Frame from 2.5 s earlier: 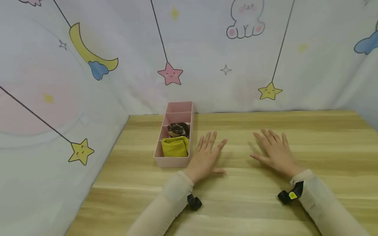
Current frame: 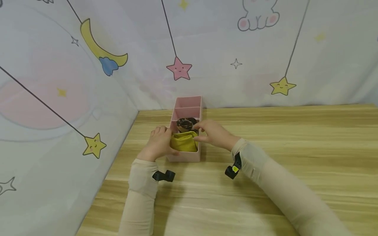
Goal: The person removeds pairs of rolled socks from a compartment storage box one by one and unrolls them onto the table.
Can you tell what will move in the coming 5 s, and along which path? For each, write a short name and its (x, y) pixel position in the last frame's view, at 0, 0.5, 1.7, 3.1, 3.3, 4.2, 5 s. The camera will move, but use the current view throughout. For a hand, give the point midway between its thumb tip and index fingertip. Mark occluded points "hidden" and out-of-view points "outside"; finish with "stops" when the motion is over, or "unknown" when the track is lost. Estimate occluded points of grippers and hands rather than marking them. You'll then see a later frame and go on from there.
yellow sock: (184, 142) (181, 141) (181, 136) (192, 137) (196, 137) (207, 148) (217, 159)
left hand: (173, 144) (172, 145) (173, 143) (180, 139) (184, 136) (202, 140) (216, 155)
right hand: (190, 134) (185, 139) (187, 135) (202, 132) (207, 131) (219, 142) (226, 148)

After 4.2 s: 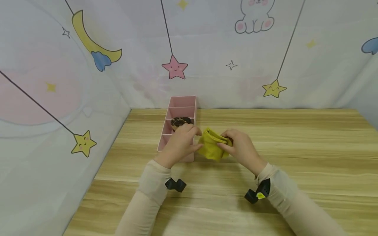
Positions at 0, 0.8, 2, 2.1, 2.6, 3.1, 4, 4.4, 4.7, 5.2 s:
yellow sock: (213, 144) (222, 155) (225, 157) (225, 157) (221, 157) (217, 160) (213, 160) stops
left hand: (198, 139) (211, 154) (216, 163) (216, 162) (209, 160) (205, 158) (203, 158) (202, 167) (204, 171) (205, 173)
right hand: (215, 142) (221, 148) (223, 150) (222, 151) (221, 156) (217, 159) (213, 163) (213, 161) (213, 161) (213, 154)

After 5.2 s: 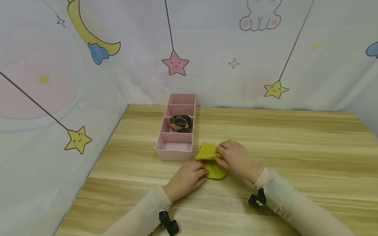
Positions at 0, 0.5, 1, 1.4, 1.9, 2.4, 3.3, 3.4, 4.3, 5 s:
yellow sock: (211, 161) (213, 158) (214, 155) (213, 155) (214, 154) (214, 154) (214, 154) (214, 154) (214, 153) (214, 149)
right hand: (212, 154) (214, 141) (214, 132) (214, 131) (215, 131) (213, 133) (210, 138) (210, 137) (212, 131) (215, 119)

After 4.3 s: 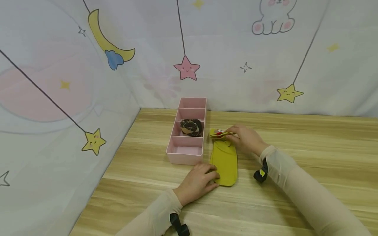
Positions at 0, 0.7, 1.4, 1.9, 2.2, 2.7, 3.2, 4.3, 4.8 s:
yellow sock: (224, 158) (225, 153) (224, 149) (224, 149) (224, 150) (225, 150) (224, 152) (229, 144) (239, 145)
left hand: (215, 180) (216, 180) (215, 180) (215, 180) (215, 180) (214, 180) (214, 180) (215, 174) (223, 177)
right hand: (222, 135) (225, 123) (227, 117) (229, 118) (228, 118) (228, 118) (223, 122) (228, 118) (236, 116)

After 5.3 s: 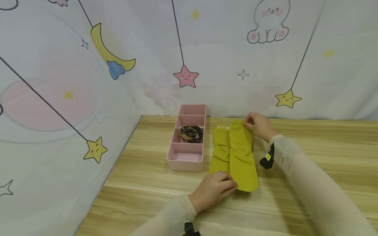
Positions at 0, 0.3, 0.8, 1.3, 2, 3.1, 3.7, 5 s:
yellow sock: (242, 155) (246, 157) (248, 157) (247, 159) (248, 177) stops
left hand: (232, 187) (236, 188) (237, 189) (235, 187) (226, 172) (195, 155) (184, 153) (181, 152)
right hand: (241, 124) (245, 126) (246, 129) (246, 130) (237, 125) (210, 125) (193, 127) (190, 133)

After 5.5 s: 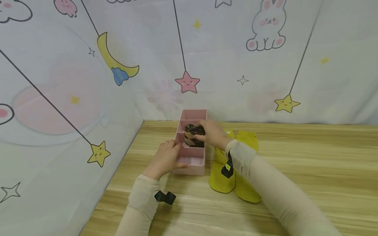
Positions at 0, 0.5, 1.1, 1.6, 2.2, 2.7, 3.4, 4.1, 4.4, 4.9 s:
rolled brown argyle socks: (194, 136) (196, 131) (202, 129) (212, 133) (224, 140) (232, 147) (246, 157) (263, 168) (269, 172) (274, 176)
left hand: (182, 156) (188, 153) (193, 151) (198, 152) (205, 156) (213, 161) (227, 166) (239, 168) (244, 170) (254, 177)
right hand: (192, 132) (195, 127) (201, 124) (211, 127) (222, 135) (231, 141) (245, 151) (262, 161) (270, 164) (275, 169)

